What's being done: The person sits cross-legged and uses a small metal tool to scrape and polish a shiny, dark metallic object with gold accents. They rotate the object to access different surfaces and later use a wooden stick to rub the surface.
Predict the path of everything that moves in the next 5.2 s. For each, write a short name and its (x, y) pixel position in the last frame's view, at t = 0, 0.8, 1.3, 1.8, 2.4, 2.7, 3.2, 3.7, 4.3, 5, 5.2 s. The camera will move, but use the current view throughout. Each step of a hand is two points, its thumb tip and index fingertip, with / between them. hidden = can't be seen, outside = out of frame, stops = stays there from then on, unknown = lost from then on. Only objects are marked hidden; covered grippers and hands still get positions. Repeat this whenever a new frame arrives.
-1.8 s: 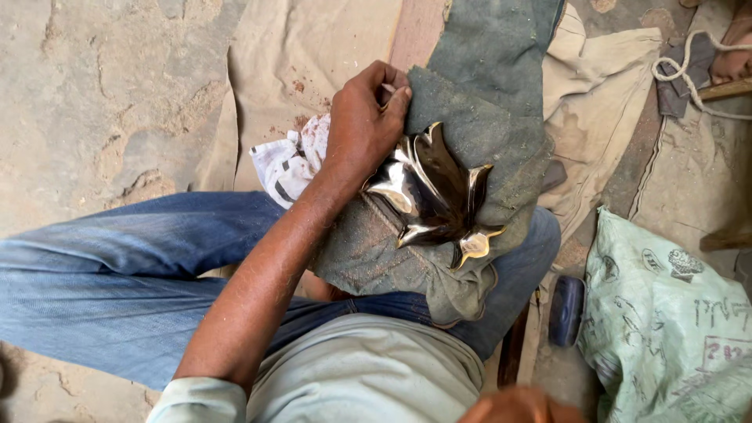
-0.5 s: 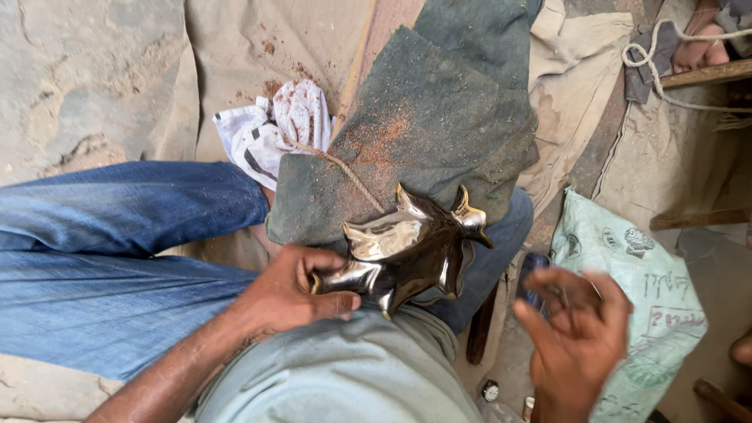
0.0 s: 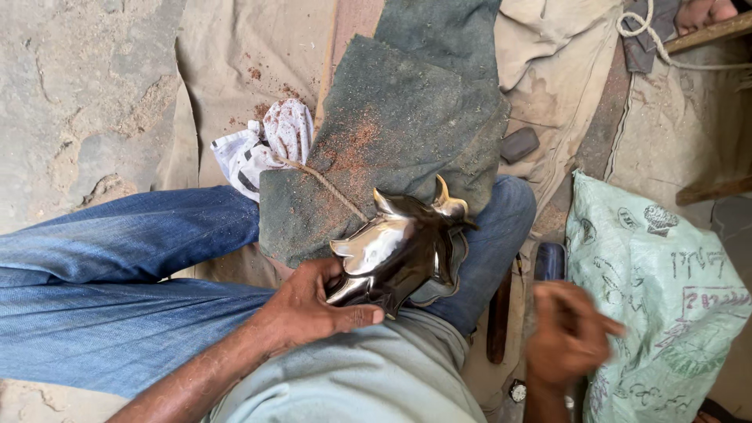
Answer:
small metal scraping tool with wooden handle: (582, 314) (494, 230) (490, 226) (490, 225) (489, 220) (490, 220) (492, 221) (494, 238) (485, 235) stops
left hand: (376, 317)/(362, 294) (386, 312)/(365, 311) (388, 315)/(366, 318) (390, 314)/(368, 319) (392, 314)/(371, 321) (391, 314)/(369, 319) (393, 314)/(371, 320) (393, 315)/(376, 318) stops
right hand: (549, 293)/(558, 290) (462, 227)/(473, 216) (450, 222)/(461, 210) (453, 219)/(462, 208) (451, 215)/(460, 201) (452, 214)/(460, 201) (452, 219)/(461, 206) (456, 238)/(464, 227) (446, 234)/(453, 219) stops

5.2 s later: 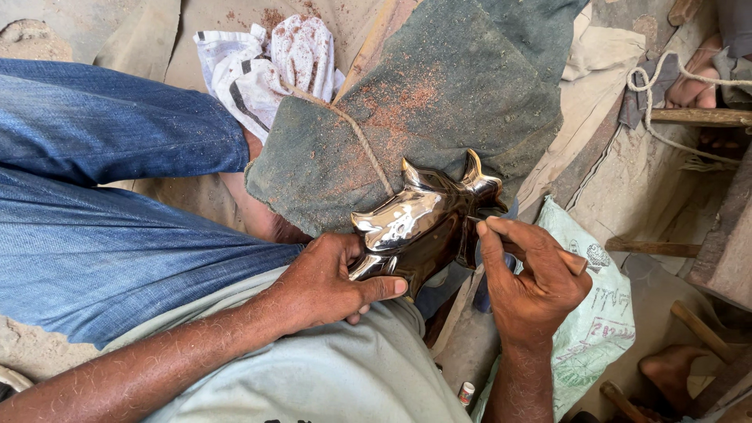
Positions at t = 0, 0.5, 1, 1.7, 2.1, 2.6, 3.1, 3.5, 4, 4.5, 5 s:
shiny dark metal vase with gold edges: (419, 222) (421, 221) (418, 220) (408, 224) (404, 224) (404, 223) (406, 223) stops
small metal scraping tool with wooden handle: (526, 240) (520, 259) (509, 279) (526, 237) (522, 239) (522, 235) (520, 249) (524, 246) (520, 258) (519, 272) (513, 283)
left hand: (403, 288)/(379, 286) (402, 284)/(380, 285) (401, 280)/(379, 283) (385, 286)/(365, 283) (384, 286)/(365, 282) (384, 284)/(367, 281) (386, 285)/(364, 281) (386, 284)/(366, 281) (388, 284)/(368, 283) (392, 287)/(377, 280) (393, 285)/(374, 282)
right hand: (482, 227)/(497, 215) (474, 251)/(486, 240) (468, 267)/(477, 260) (491, 225)/(506, 216) (487, 218)/(504, 212) (483, 219)/(500, 211) (479, 234)/(498, 226) (479, 233)/(498, 222) (477, 249)/(493, 239) (475, 258)/(489, 252) (470, 271)/(483, 270)

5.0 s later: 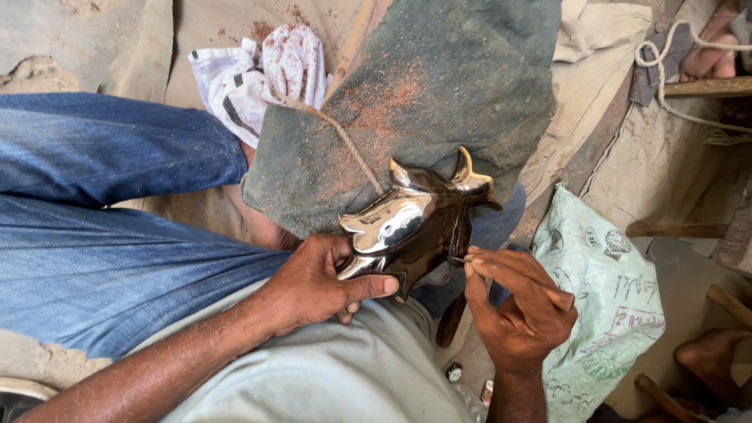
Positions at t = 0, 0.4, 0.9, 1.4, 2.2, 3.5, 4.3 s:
shiny dark metal vase with gold edges: (409, 223) (407, 217) (421, 195) (447, 136) (409, 100) (419, 68) (474, 94)
small metal scraping tool with wooden handle: (515, 277) (688, 341) (544, 301) (524, 272) (496, 261) (525, 123) (541, 140)
left hand: (393, 286)/(376, 284) (386, 284)/(366, 289) (393, 243)/(370, 204) (435, 82)/(403, 93) outside/(342, 45) outside (550, 12)/outside
right hand: (471, 268)/(483, 266) (633, 324)/(638, 333) (504, 287)/(523, 289) (490, 260)/(510, 253) (445, 268)/(462, 255) (496, 118)/(513, 110) (537, 147)/(554, 127)

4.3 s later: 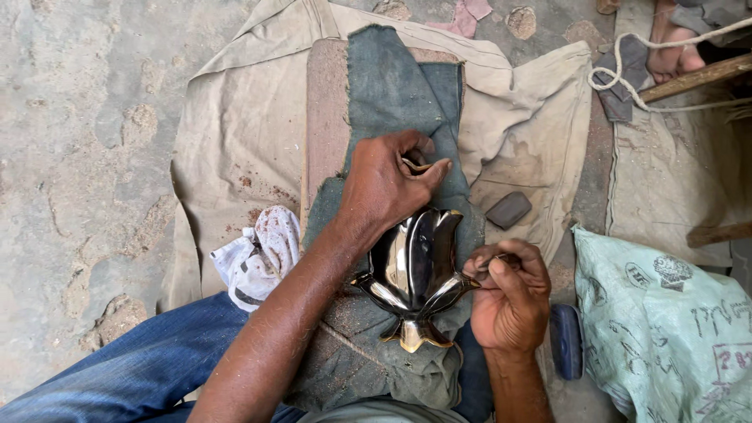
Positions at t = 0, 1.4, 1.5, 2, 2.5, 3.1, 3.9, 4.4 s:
small metal scraping tool with wooden handle: (499, 261) (511, 230) (511, 230) (511, 231) (511, 254) (518, 251) (514, 239) (517, 264)
left hand: (448, 169)/(431, 158) (442, 168)/(435, 166) (442, 168)/(436, 166) (443, 168)/(437, 157) (442, 170)/(438, 153) (442, 169)/(439, 153) (446, 167)/(442, 149) (449, 168)/(444, 148)
right hand: (499, 268)/(507, 245) (475, 221)/(483, 214) (474, 223)/(482, 213) (470, 229)/(479, 219) (469, 255)/(477, 247) (479, 248)/(485, 240) (471, 236)/(483, 226) (475, 265)/(484, 256)

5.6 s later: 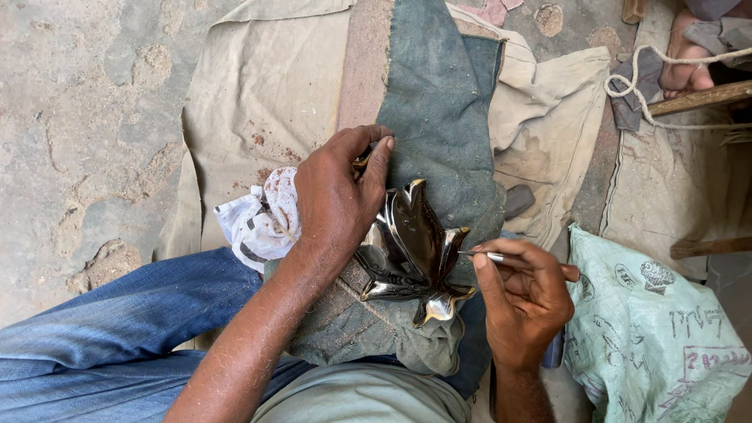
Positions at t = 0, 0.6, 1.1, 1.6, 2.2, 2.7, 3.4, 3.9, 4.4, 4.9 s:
shiny dark metal vase with gold edges: (407, 239) (396, 256) (402, 276) (407, 268) (408, 266) stops
small metal scraping tool with wooden handle: (518, 262) (511, 249) (531, 275) (507, 250) (505, 255) (507, 255) (502, 234) (520, 259) (521, 274) (512, 251)
left hand: (389, 142)/(384, 135) (407, 156)/(404, 155) (498, 192)/(505, 177) (408, 334)/(386, 238) (401, 335)/(385, 237) (405, 332)/(383, 236) (398, 336)/(383, 235) stops
right hand: (484, 262)/(505, 249) (482, 251)/(493, 239) (494, 272)/(505, 263) (473, 254)/(482, 246) (465, 254)/(475, 249) (465, 258)/(474, 251) (469, 263)/(472, 253) (475, 269)/(482, 262) (473, 277)/(487, 278) (464, 254)/(476, 245)

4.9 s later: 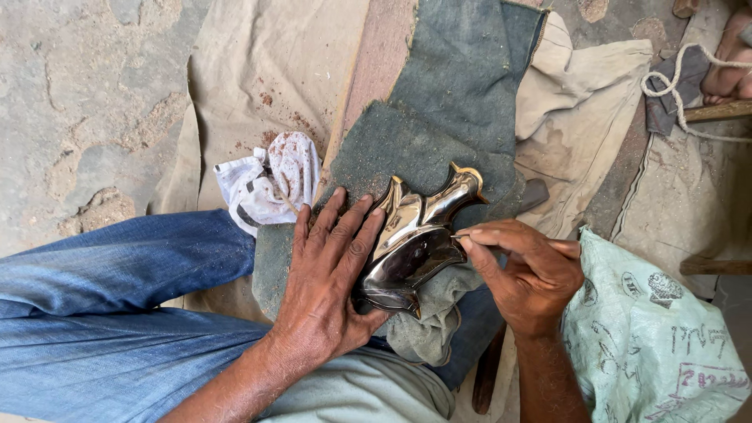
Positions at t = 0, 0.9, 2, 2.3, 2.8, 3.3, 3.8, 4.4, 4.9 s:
shiny dark metal vase with gold edges: (407, 246) (407, 247) (409, 245) (416, 259) (410, 257) (406, 256) (408, 257) (408, 255) (398, 261)
small metal scraping tool with wooden handle: (516, 242) (515, 245) (524, 257) (533, 282) (497, 287) (497, 288) (493, 290) (495, 287) (531, 305)
left hand: (384, 316)/(378, 210) (384, 323)/(381, 208) (386, 321)/(381, 209) (417, 338)/(382, 214) (424, 336)/(372, 209) (423, 337)/(367, 208) (425, 336)/(369, 207) (426, 336)/(368, 206) (417, 318)/(348, 191)
right hand: (464, 240)/(478, 232) (468, 250)/(474, 242) (472, 261)/(482, 257) (496, 268)/(508, 265) (470, 268)/(480, 265) (467, 264)/(477, 260) (466, 269)/(477, 266) (462, 266)/(473, 260) (505, 290)/(519, 286)

